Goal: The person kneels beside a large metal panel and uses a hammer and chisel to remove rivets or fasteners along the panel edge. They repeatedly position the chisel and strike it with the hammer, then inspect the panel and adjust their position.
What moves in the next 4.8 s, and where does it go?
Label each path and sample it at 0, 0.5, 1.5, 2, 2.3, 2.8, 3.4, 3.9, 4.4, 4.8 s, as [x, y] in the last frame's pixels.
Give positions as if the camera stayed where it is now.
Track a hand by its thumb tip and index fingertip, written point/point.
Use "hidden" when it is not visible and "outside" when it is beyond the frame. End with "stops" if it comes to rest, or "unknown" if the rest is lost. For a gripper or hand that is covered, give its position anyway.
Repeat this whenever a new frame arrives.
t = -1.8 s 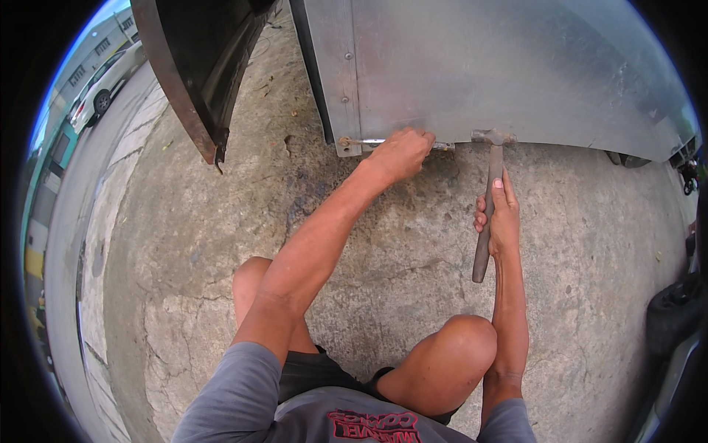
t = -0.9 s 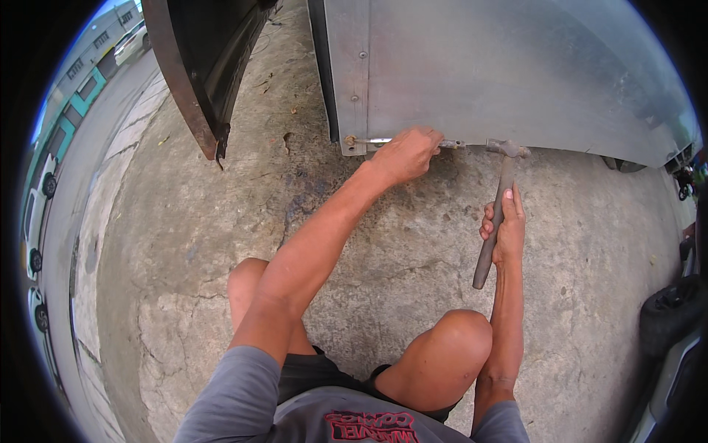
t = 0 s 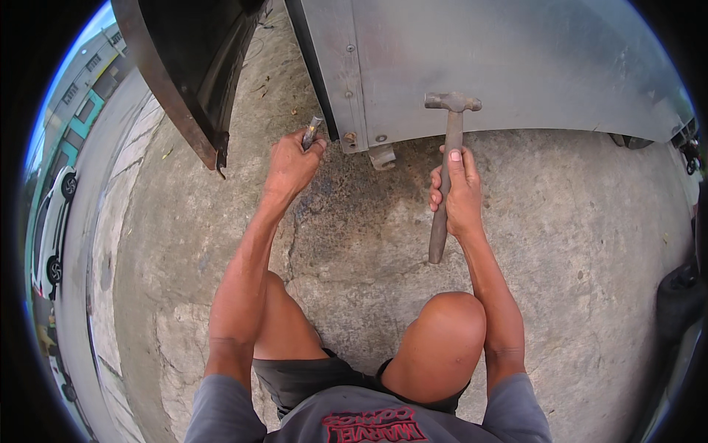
ball-peen hammer: [450, 162] [421, 157] [387, 138] [376, 125] [383, 141] [458, 241] [466, 266] [471, 274] [468, 281] [469, 287]
slim silver metal tool (chisel or locking pliers): [306, 142] [299, 139] [289, 132] [290, 133] [292, 135] [343, 139] [374, 185] [360, 191] [315, 166] [324, 156]
left hand: [321, 143]/[317, 147] [317, 146]/[318, 147] [305, 126]/[304, 137] [303, 131]/[300, 145] [312, 133]/[307, 149] [370, 137]/[358, 154] [392, 202]/[377, 205] [374, 208]/[351, 205] [324, 126]/[331, 140] [324, 107]/[339, 123]
right hand: [445, 153]/[432, 154] [426, 153]/[419, 163] [401, 151]/[408, 140] [395, 145]/[395, 116] [403, 156]/[404, 129] [461, 246]/[464, 234] [466, 272]/[470, 261] [469, 275]/[472, 264] [466, 283]/[471, 273] [468, 289]/[473, 280]

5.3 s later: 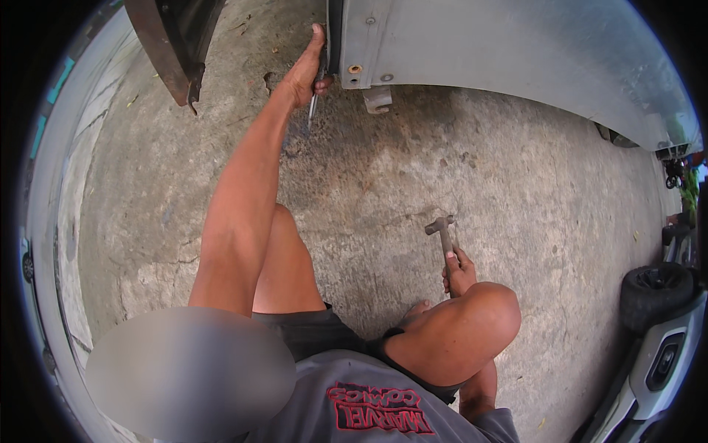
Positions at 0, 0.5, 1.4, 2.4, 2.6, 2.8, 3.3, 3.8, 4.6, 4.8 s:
ball-peen hammer: [448, 250] [444, 255] [431, 261] [390, 257] stops
slim silver metal tool (chisel or locking pliers): [315, 95] [312, 97] [303, 106] [317, 96] [327, 97] [333, 100] hidden hidden [336, 95] [334, 82]
left hand: [316, 25]/[345, 52] [319, 31]/[343, 50] [309, 45]/[320, 67] [345, 86]/[335, 78] [337, 64]/[349, 70] [324, 49]/[364, 67] [344, 33]/[368, 70] [327, 40]/[369, 64] [356, 102]/[360, 93] [350, 92]/[355, 82]
right hand: [448, 253]/[449, 246] [442, 256]/[443, 250] [432, 252]/[428, 250] [454, 216]/[450, 214] [487, 191]/[481, 185] [492, 179]/[489, 173] [397, 130]/[411, 122] [382, 103]/[397, 96] [370, 103]/[379, 103] [360, 96]/[368, 97]

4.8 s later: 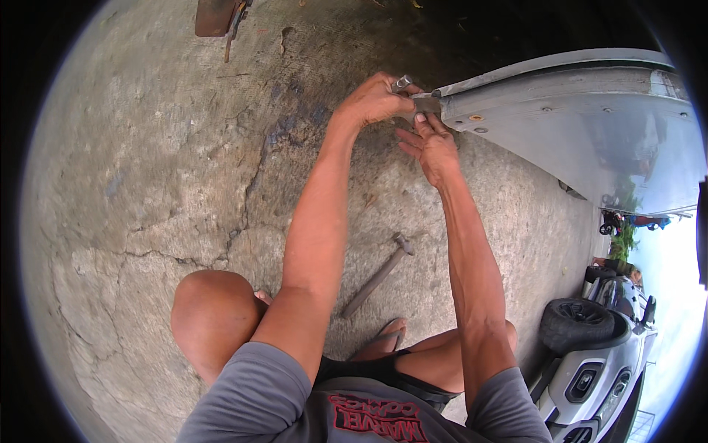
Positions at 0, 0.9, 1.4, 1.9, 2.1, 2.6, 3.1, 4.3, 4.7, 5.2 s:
ball-peen hammer: [377, 277] [377, 277] [377, 277] [377, 277] [377, 277] [377, 277] [377, 277] [374, 276] [399, 265] [463, 210]
slim silver metal tool (chisel or locking pliers): [399, 85] [404, 93] [406, 97] [404, 116] [402, 117] [408, 113] [411, 101] [388, 119] [397, 136] [388, 128]
left hand: [417, 109]/[418, 96] [441, 116]/[438, 107] [434, 104]/[424, 86] [428, 109]/[425, 107] [427, 110]/[424, 111] [434, 110]/[420, 110] [433, 110]/[419, 105] [431, 126]/[425, 87] [433, 132]/[422, 118] [422, 126]/[409, 118]
right hand: [419, 115]/[416, 112] [452, 130]/[454, 125] [454, 129]/[453, 123] [462, 120]/[460, 110] [462, 117]/[455, 111] [463, 118]/[459, 108] [454, 124]/[452, 109] [370, 263]/[381, 270] [396, 247]/[392, 253] [463, 220]/[473, 214]

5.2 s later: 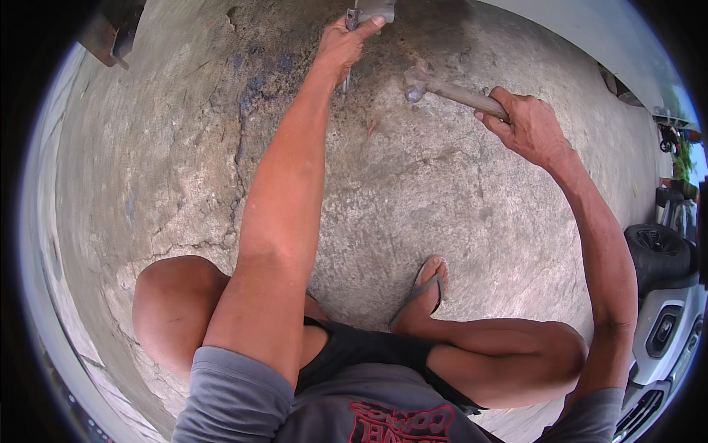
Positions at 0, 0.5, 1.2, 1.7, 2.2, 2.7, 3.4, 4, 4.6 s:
ball-peen hammer: [470, 99] [465, 49] [442, 50] [440, 71] [439, 74] [458, 113] [471, 191] [478, 213] [523, 190]
slim silver metal tool (chisel or locking pliers): [350, 44] [354, 31] [341, 36] [341, 35] [340, 35] [326, 36] [352, 52] [318, 27] hidden
left hand: [383, 24]/[372, 26] [382, 34]/[372, 28] [370, 36]/[365, 28] [375, 37]/[367, 28] [378, 37]/[367, 30] [368, 36]/[347, 27] [390, 5]/[378, 5] [357, 3]/outside [381, 1]/outside
right hand: [479, 114]/[492, 105] [467, 73]/[489, 55] [447, 77]/[463, 51] [443, 96]/[453, 64] [443, 88]/[449, 51] [456, 130]/[474, 136] [465, 200]/[470, 222] [474, 215]/[474, 239] [527, 203]/[531, 228]

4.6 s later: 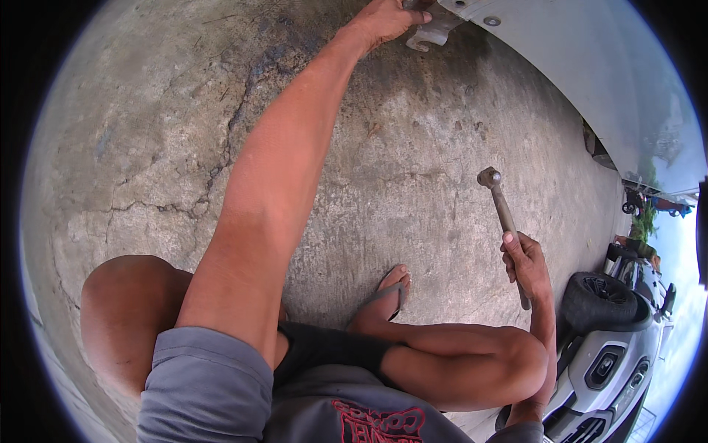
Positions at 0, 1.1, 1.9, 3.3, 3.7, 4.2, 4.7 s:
ball-peen hammer: [508, 226] [467, 262] [478, 274] [484, 293] [491, 288] [494, 284] [498, 272]
slim silver metal tool (chisel or locking pliers): hidden [398, 38] [413, 49] [463, 36] [445, 42] [431, 38] [432, 9]
left hand: [446, 26]/[452, 19] [433, 7]/[438, 15] [419, 11]/[425, 15] [415, 5]/[416, 5] [442, 41]/[430, 36] [438, 38]/[429, 42] [420, 43]/[404, 40]
right hand: [507, 238]/[504, 260] [478, 295]/[488, 294] [483, 304]/[496, 300] [482, 316]/[498, 310] [484, 306]/[500, 303] [485, 298]/[502, 297] [486, 283]/[504, 283]

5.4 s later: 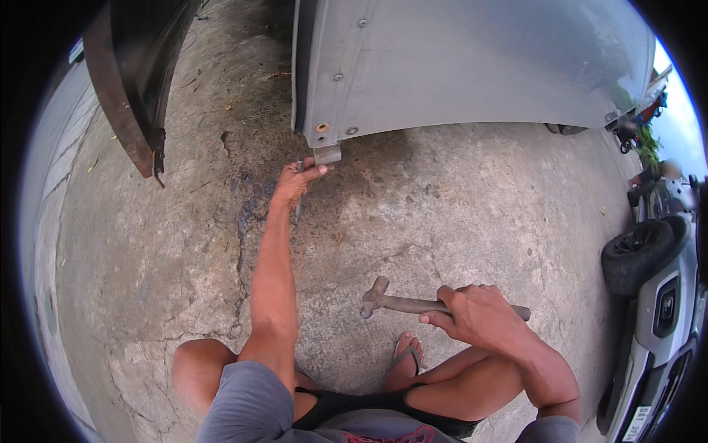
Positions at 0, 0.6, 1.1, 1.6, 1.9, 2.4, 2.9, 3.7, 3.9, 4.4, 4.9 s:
ball-peen hammer: [431, 308] [439, 283] [429, 290] [434, 304] [434, 304] [434, 304] [434, 304] [434, 304] [434, 304] [434, 304] hidden
slim silver metal tool (chisel or locking pliers): [299, 190] [298, 207] [337, 243] [372, 271] [372, 271] [372, 271] [372, 271] [372, 271] [372, 271] hidden hidden
large silver metal panel: [470, 64] [470, 64] [470, 64] [470, 64] [470, 64] [470, 64] [532, 2] [495, 29] [477, 28] [505, 45] [432, 68]
left hand: [326, 168]/[322, 163] [320, 187]/[316, 185] [353, 229]/[347, 228] [365, 230]/[360, 223] [375, 217]/[369, 209] [259, 106]/[270, 101] [340, 27]/[320, 34] [326, 34]/[305, 47] [287, 73]/[275, 83] [222, 67]/[259, 111] [199, 74]/[231, 126]
right hand: [427, 320]/[453, 309] [458, 298]/[449, 288] [432, 308]/[427, 294] [453, 290]/[451, 280] [503, 292]/[494, 263] [451, 359]/[436, 327] [408, 329]/[405, 309] [434, 339]/[440, 326] [433, 341]/[432, 336] [441, 320]/[432, 333] [524, 245]/[470, 233]

